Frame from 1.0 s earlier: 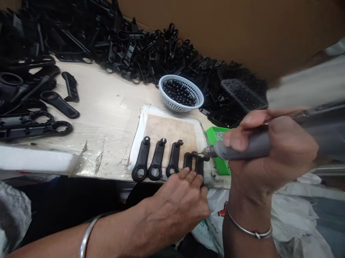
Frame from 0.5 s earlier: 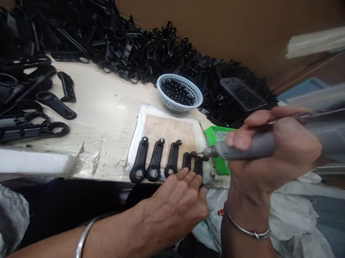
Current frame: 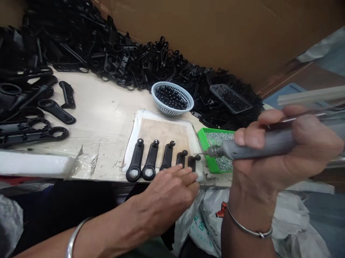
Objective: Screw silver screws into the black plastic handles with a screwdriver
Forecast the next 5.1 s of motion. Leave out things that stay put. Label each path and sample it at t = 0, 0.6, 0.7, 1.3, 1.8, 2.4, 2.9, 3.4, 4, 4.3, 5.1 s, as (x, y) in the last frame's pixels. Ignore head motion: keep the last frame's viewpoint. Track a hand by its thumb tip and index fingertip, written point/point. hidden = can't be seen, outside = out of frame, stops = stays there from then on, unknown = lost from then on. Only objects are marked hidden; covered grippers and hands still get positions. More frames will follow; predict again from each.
grey electric screwdriver: (286, 140) (290, 151) (292, 155) (299, 173) (274, 136) (247, 125) (238, 127) (254, 128) (230, 115) (225, 114) (212, 100)
left hand: (192, 189)/(195, 193) (188, 169)/(193, 173) (188, 170)/(194, 175) (191, 172)/(196, 172) (182, 187)/(183, 181) (181, 187)/(184, 179) (182, 188)/(185, 181) (178, 184)/(182, 185) (181, 188)/(180, 186) (181, 187)/(181, 186) (179, 185)/(183, 182)

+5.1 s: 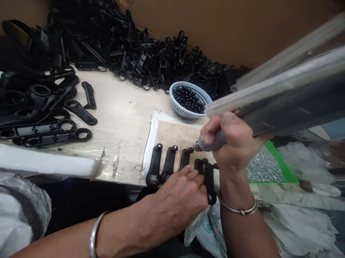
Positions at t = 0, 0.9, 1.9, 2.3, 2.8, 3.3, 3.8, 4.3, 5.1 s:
grey electric screwdriver: (264, 116) (308, 140) (245, 123) (225, 119) (243, 121) (215, 120) (197, 117) (187, 113) (177, 109)
left hand: (199, 194)/(203, 191) (172, 195)/(177, 178) (166, 184)/(176, 176) (164, 185)/(176, 174) (163, 181)/(175, 174) (163, 182)/(174, 171) (164, 183)/(174, 172) (164, 184)/(174, 173) (159, 186)/(173, 168)
right hand: (213, 112)/(216, 125) (270, 122)/(271, 113) (209, 105)/(209, 115) (195, 110)/(193, 126) (215, 106)/(216, 107) (191, 98)/(197, 96) (173, 97)/(172, 107) (165, 93)/(161, 108) (152, 102)/(160, 109)

